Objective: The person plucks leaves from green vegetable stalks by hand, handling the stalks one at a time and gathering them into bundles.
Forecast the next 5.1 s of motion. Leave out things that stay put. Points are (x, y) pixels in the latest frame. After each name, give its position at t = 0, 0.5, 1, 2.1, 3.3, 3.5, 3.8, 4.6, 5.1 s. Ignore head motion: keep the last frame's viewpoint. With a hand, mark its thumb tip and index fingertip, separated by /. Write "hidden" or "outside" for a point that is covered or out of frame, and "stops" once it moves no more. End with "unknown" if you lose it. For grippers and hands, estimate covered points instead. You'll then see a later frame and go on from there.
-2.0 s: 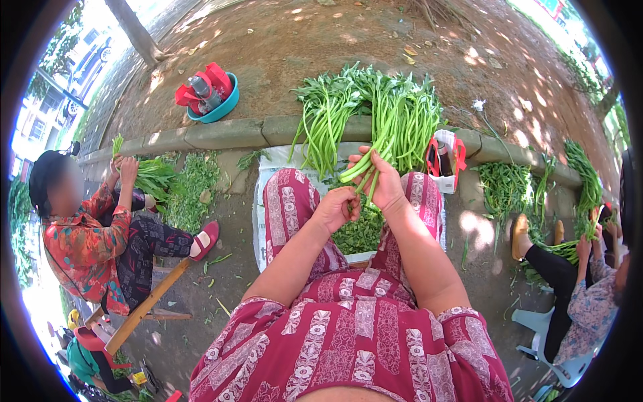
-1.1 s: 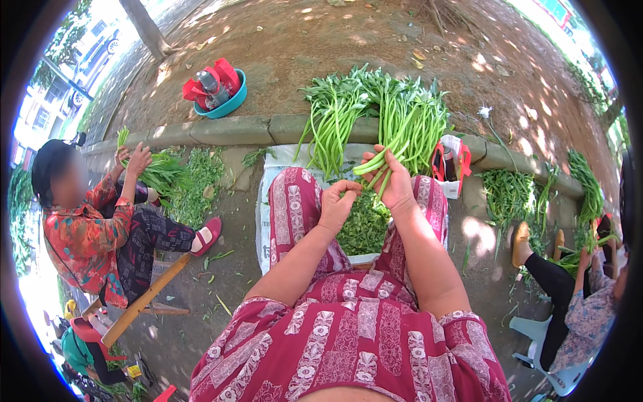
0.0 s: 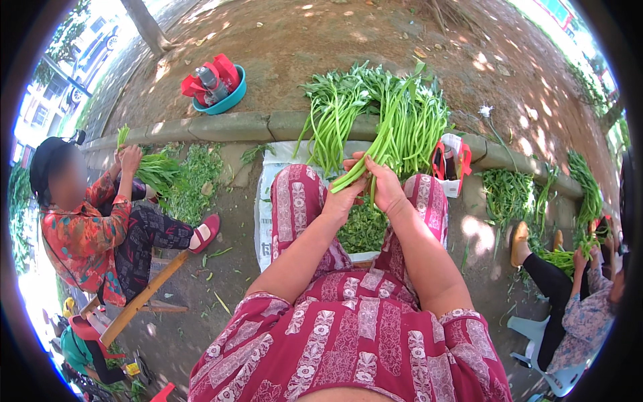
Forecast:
bunch of green vegetable stalks: (374, 153) (380, 151) (378, 153) (385, 151) (392, 149) (383, 149) (348, 159) (324, 134) (326, 138)
left hand: (364, 176)/(364, 177) (362, 182)/(363, 181) (364, 183)/(364, 181) (366, 195)/(366, 190) (351, 186)/(352, 176) (335, 167)/(347, 172) (339, 153)/(370, 170) (342, 130)/(346, 121) (342, 136)/(347, 128)
right hand: (369, 157)/(356, 155) (377, 152)/(363, 151) (372, 155)/(359, 153) (383, 151)/(370, 148) (389, 149)/(376, 146) (380, 155)/(367, 154) (358, 176)/(346, 186) (383, 185)/(375, 167) (370, 179)/(364, 178)

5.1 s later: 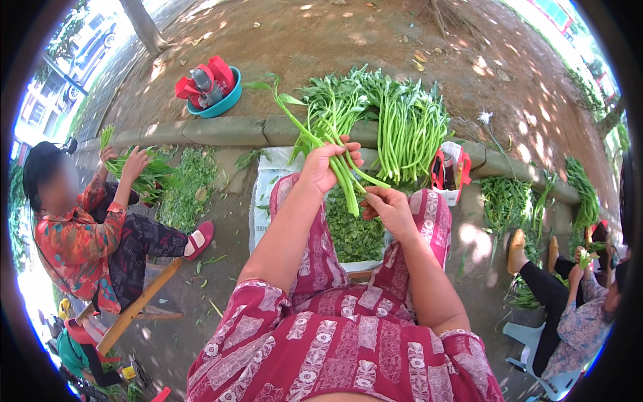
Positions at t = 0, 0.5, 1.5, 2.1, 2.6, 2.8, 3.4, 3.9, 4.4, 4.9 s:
bunch of green vegetable stalks: (323, 149) (326, 149) (319, 143) (318, 144) (338, 145) (338, 145) (319, 144) stops
left hand: (341, 147)/(346, 138) (345, 142)/(348, 136) (326, 128)/(334, 138) (327, 130)/(336, 138) (354, 138)/(358, 147) (353, 138)/(357, 146) (328, 132)/(334, 138) (328, 133)/(335, 140) (325, 129)/(334, 136) (326, 127)/(336, 134)
right hand: (369, 193)/(363, 191) (368, 196)/(362, 206) (374, 197)/(368, 202) (367, 200)/(368, 201) (368, 194)/(371, 193) (371, 192)/(370, 194) (382, 191)/(380, 191) (367, 196)/(363, 195) (386, 185)/(380, 189) (368, 199)/(363, 199)

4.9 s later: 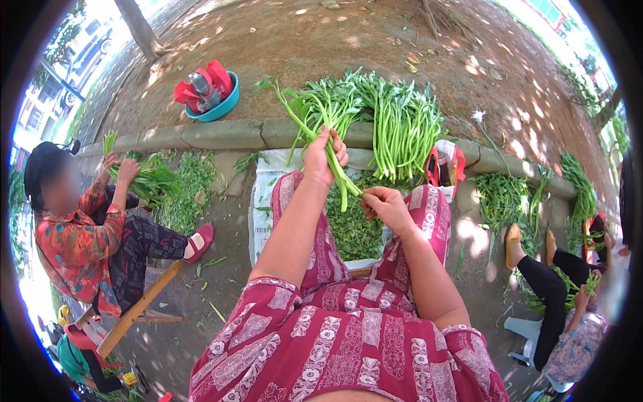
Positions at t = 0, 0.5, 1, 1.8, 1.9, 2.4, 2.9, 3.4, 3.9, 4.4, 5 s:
bunch of green vegetable stalks: (318, 139) (325, 140) (315, 140) (324, 140) (321, 139) (313, 140) (316, 141) (344, 150) (343, 153) (351, 164) (392, 159)
left hand: (323, 127)/(333, 133) (332, 129)/(340, 136) (315, 123)/(324, 131) (331, 128)/(340, 137) (323, 125)/(332, 133) (317, 126)/(325, 132) (327, 128)/(332, 135) (365, 147)/(366, 152) (359, 151)/(359, 157) (371, 167)/(370, 174) (344, 150)/(339, 169)
right hand: (365, 195)/(360, 195) (370, 195)/(367, 200) (368, 199)/(364, 192) (371, 193)/(367, 196) (370, 196)/(367, 202) (361, 197)/(358, 197) (373, 184)/(375, 178) (387, 179)/(379, 177) (365, 197)/(376, 182) (365, 208)/(358, 207) (419, 187)/(406, 184)

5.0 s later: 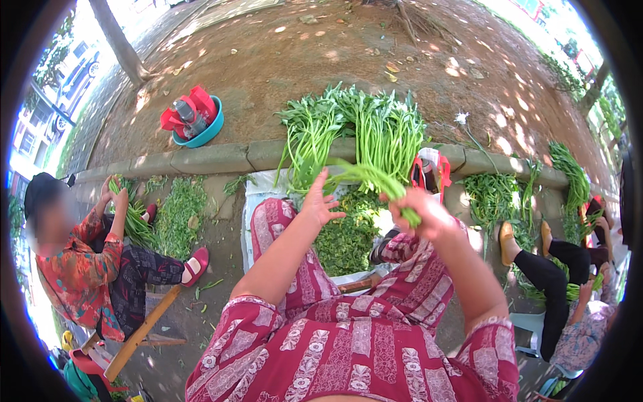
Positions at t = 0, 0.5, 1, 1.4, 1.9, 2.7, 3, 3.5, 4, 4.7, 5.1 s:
bunch of green vegetable stalks: (370, 177) (385, 42) (375, 142) (375, 144) (371, 147) hidden hidden hidden hidden hidden hidden
bunch of green vegetable stalks: hidden hidden hidden hidden hidden hidden (307, 147) (315, 150) (317, 151) (314, 81) (299, 62)
left hand: (325, 170)/(324, 187) (317, 176)/(322, 178) (319, 181)/(328, 180) (319, 183)/(329, 181) (310, 179)/(319, 176) (316, 174)/(305, 172) (322, 174)/(302, 168) (328, 176)/(314, 175) (331, 166)/(332, 170) (307, 69)/(315, 72) (306, 54)/(312, 51)
right hand: (399, 202)/(386, 200) (392, 65)/(387, 64) (374, 162)/(372, 166) (377, 169)/(375, 170) (381, 173)/(384, 176) (394, 150)/(392, 146) (397, 149)/(395, 144) (396, 148)/(394, 144) (395, 148)/(392, 144) (393, 141)/(389, 139) (395, 138)/(389, 137)

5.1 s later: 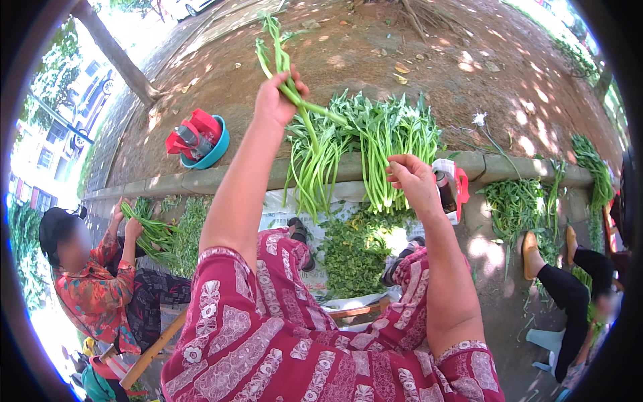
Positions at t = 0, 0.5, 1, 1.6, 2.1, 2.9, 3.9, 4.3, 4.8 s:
bunch of green vegetable stalks: (283, 80) (324, 158) (318, 150) (340, 149) (364, 151) (367, 145) (386, 140) (394, 138) (397, 136)
left hand: (285, 73)/(293, 67) (326, 161)/(335, 151) (321, 153)/(325, 142) (347, 165)/(353, 147) (358, 171)/(362, 158) (342, 168)/(354, 169) (376, 218)/(382, 216) (372, 213)/(379, 219) (379, 217)/(381, 222)
right hand: (394, 163)/(388, 161) (368, 170)/(357, 180) (349, 183)/(343, 188) (352, 185)/(344, 190) (368, 162)/(372, 174) (362, 166)/(358, 163) unknown

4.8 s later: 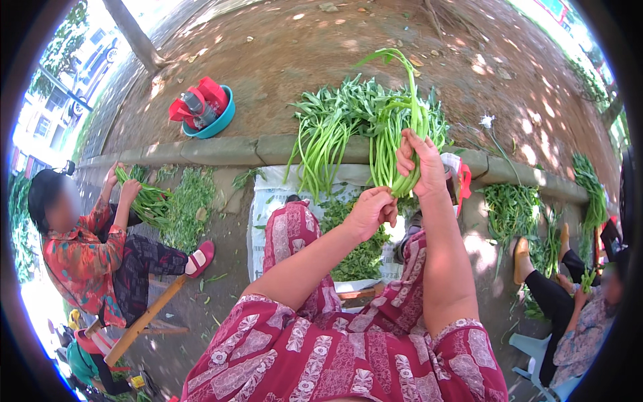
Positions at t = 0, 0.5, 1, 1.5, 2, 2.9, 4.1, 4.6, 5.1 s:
bunch of green vegetable stalks: (417, 121) (440, 112) (416, 114) (380, 129) (327, 140) (318, 133) (339, 138) (334, 138) (343, 137)
left hand: (391, 198)/(392, 203) (403, 236)/(401, 243) (385, 214)/(390, 209) (352, 160)/(374, 156) (336, 145)/(344, 136) (324, 142)/(339, 127) (354, 154)/(362, 144) (348, 150)/(357, 141) (360, 159)/(359, 153)
right hand: (413, 133)/(405, 133) (443, 123)/(435, 123) (418, 133)/(407, 132) (382, 153)/(374, 150) (349, 208)/(350, 200) (360, 201)/(354, 194) (367, 200)/(369, 198) (372, 195)/(372, 193) (373, 204)/(376, 190)

